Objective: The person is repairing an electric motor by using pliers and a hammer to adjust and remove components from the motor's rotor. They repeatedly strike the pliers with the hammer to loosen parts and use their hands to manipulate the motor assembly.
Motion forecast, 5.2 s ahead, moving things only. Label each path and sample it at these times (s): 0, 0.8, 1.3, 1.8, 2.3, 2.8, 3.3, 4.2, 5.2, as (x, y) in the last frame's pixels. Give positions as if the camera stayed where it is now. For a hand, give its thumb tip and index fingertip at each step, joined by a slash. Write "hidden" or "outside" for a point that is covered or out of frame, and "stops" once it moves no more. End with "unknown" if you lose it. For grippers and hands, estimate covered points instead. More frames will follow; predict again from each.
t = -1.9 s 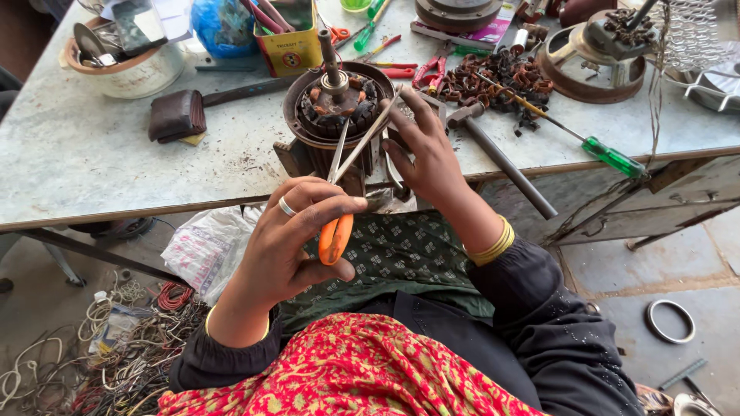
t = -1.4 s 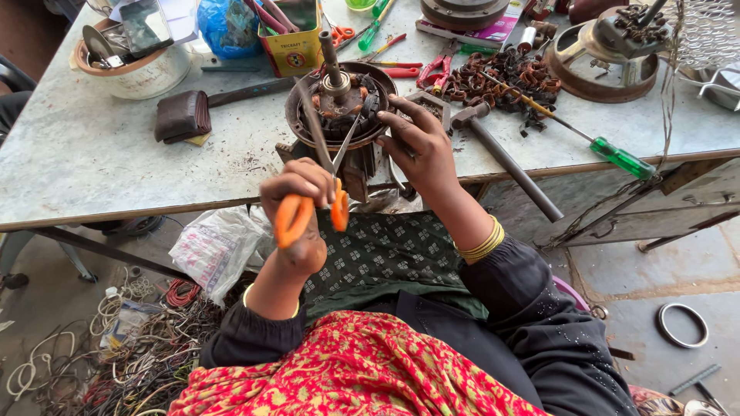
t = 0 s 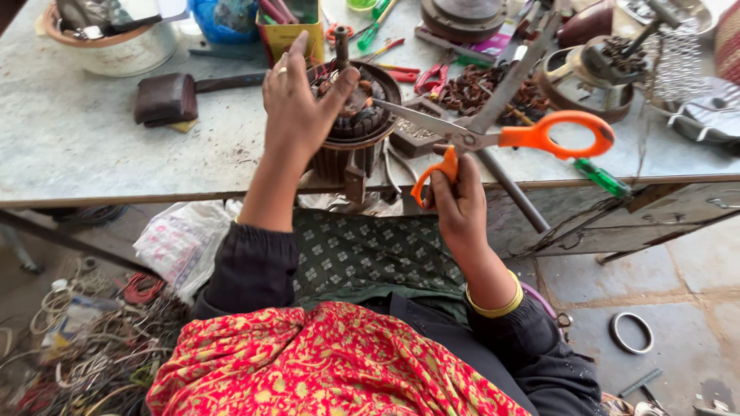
orange-handled scissors: (476, 139) (443, 170) (418, 180) (409, 189) (444, 182) (452, 176) (445, 172) (445, 179) (438, 177)
left hand: (353, 77)/(304, 33) (402, 183)/(389, 117) (451, 214)/(464, 195) (438, 235)/(461, 209) (348, 59)/(299, 13) (364, 64)/(342, 77) (360, 64)/(345, 88) stops
right hand: (437, 173)/(438, 158) (432, 199)/(442, 180) (449, 224)/(441, 208) (460, 220)/(424, 222) (503, 185)/(462, 210) (529, 162)/(464, 191) (515, 163)/(453, 169) (474, 208)/(464, 147) (450, 224)/(449, 139)

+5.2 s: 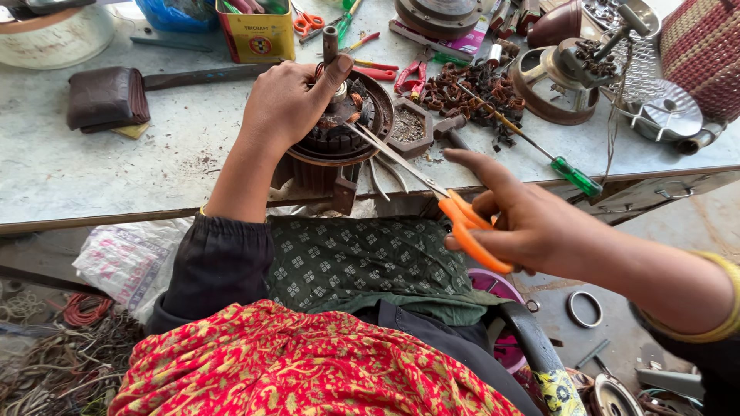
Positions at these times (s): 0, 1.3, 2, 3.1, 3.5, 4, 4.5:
orange-handled scissors: (439, 191) (432, 207) (418, 200) (315, 217) (232, 188) (214, 186) (204, 187)
left hand: (349, 67)/(329, 94) (352, 74)/(327, 101) (349, 65)/(326, 90) (294, 316)/(278, 226) (150, 241)/(150, 211) (116, 222)/(127, 208) (93, 231)/(110, 225)
right hand: (455, 240)/(447, 150) (452, 238)/(426, 204) (459, 207)/(429, 214) (319, 277)/(304, 210) (367, 172)/(369, 122) (355, 162)/(345, 122) (352, 159)/(344, 127)

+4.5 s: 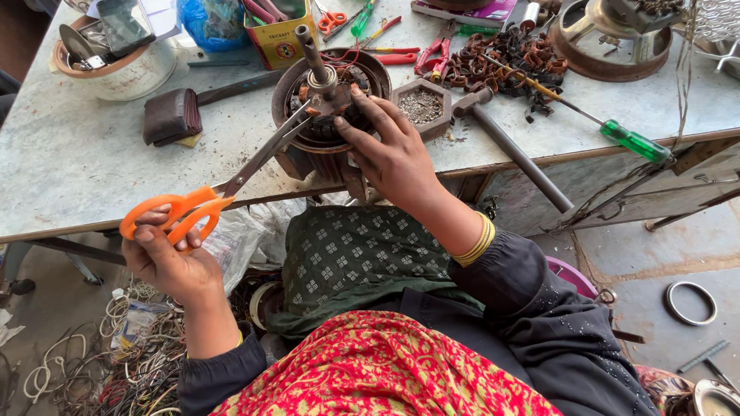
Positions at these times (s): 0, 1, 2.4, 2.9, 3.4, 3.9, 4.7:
orange-handled scissors: (227, 190) (43, 209) (204, 174) stops
long-nose pliers with red and yellow handles: (375, 40) (375, 40) (398, 162) (378, 225) (405, 241) (381, 204) (287, 169)
left hand: (142, 230)/(159, 225) outside/(3, 291) (333, 232)/(309, 182) (327, 312)/(327, 215) (398, 343)/(367, 238) (406, 286)/(377, 226) (284, 208)/(288, 173)
right hand: (355, 153)/(339, 123) (396, 128)/(370, 108) (423, 177)/(411, 173) (411, 256)/(378, 222) (422, 251)/(399, 236) (398, 223)/(374, 202) (360, 187)/(354, 151)

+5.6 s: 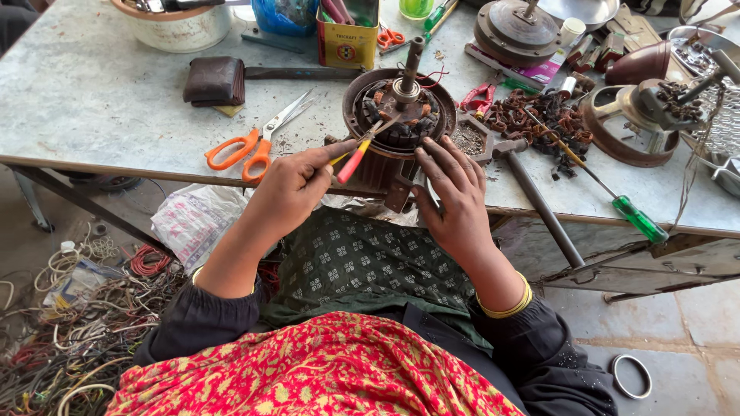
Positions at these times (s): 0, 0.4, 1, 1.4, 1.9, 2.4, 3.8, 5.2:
long-nose pliers with red and yellow handles: (361, 146) (362, 143) (358, 144) (344, 139) (326, 123) (328, 117) (342, 131) (362, 133)
left hand: (330, 171)/(352, 142) (332, 162)/(350, 140) (341, 149)/(351, 131) (335, 140)/(342, 125) (348, 155)/(332, 118) (303, 106)/(311, 90) (348, 153)/(349, 137) (325, 157)/(311, 139)
right hand: (416, 191)/(421, 150) (410, 151)/(406, 115) (418, 86)/(430, 45) (417, 85)/(430, 55) (412, 89)/(425, 56) (413, 88)/(429, 53) (406, 82)/(421, 68) (406, 77)/(421, 70)

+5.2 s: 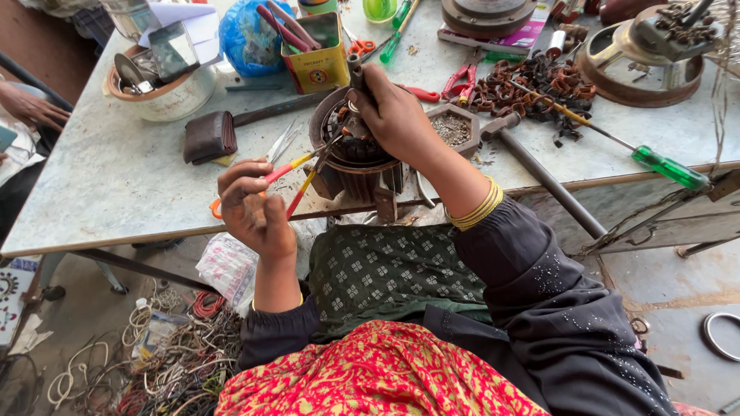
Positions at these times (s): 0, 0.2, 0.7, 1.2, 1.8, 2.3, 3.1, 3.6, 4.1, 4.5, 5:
long-nose pliers with red and yellow handles: (308, 165) (304, 161) (314, 170) (293, 173) (297, 168) (311, 166) (294, 154) (290, 151) (297, 153) (302, 168) (292, 164)
left hand: (275, 198)/(262, 184) (254, 185)/(252, 175) (285, 170)/(259, 148) (290, 211)/(235, 169) (328, 203)/(271, 203) (293, 214)/(255, 140) (291, 177)/(195, 149) (303, 179)/(194, 147) (266, 182)/(206, 141) (267, 205)/(248, 187) (211, 183)/(229, 176)
right hand: (351, 95)/(366, 83) (351, 96)/(362, 80) (352, 95)/(366, 85) (359, 96)/(367, 81) (334, 106)/(382, 27) (343, 77)/outside (341, 77)/(340, 77) (342, 82)/(342, 76) (344, 80)/(341, 72) (344, 83)/(346, 87) (342, 88)/(346, 89)

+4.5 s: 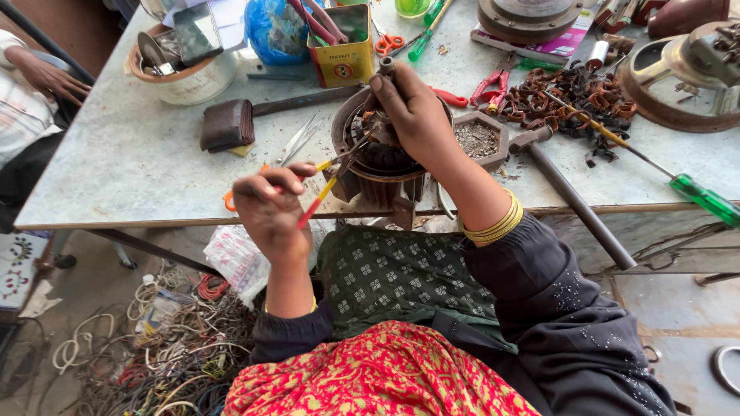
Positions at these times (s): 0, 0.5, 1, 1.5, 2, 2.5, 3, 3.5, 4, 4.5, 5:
long-nose pliers with red and yellow handles: (327, 172) (316, 165) (326, 178) (319, 176) (313, 171) (333, 185) (323, 180) (309, 182) (304, 178) (297, 181) (302, 185)
metal hammer: (573, 201) (573, 201) (573, 201) (573, 201) (573, 201) (573, 201) (573, 201) (573, 201) (561, 181) (460, 157) (417, 116)
left hand: (289, 210)/(269, 188) (231, 183)/(249, 174) (280, 220)/(274, 197) (243, 215)/(250, 196) (241, 181)/(240, 167) (312, 223)/(296, 195) (313, 217)/(291, 196) (229, 230)/(283, 195) (240, 184)/(267, 193) (197, 211)/(258, 191) (197, 213)/(265, 195)
right hand: (377, 82)/(377, 87) (374, 88)/(377, 88) (372, 85)/(375, 83) (367, 90)/(376, 83) (372, 88)/(375, 81) (369, 83)/(375, 85) (373, 78)/(374, 84) (380, 95)/(399, 45) (552, 183)/(564, 170) (486, 186)/(490, 131) (453, 155)/(446, 149)

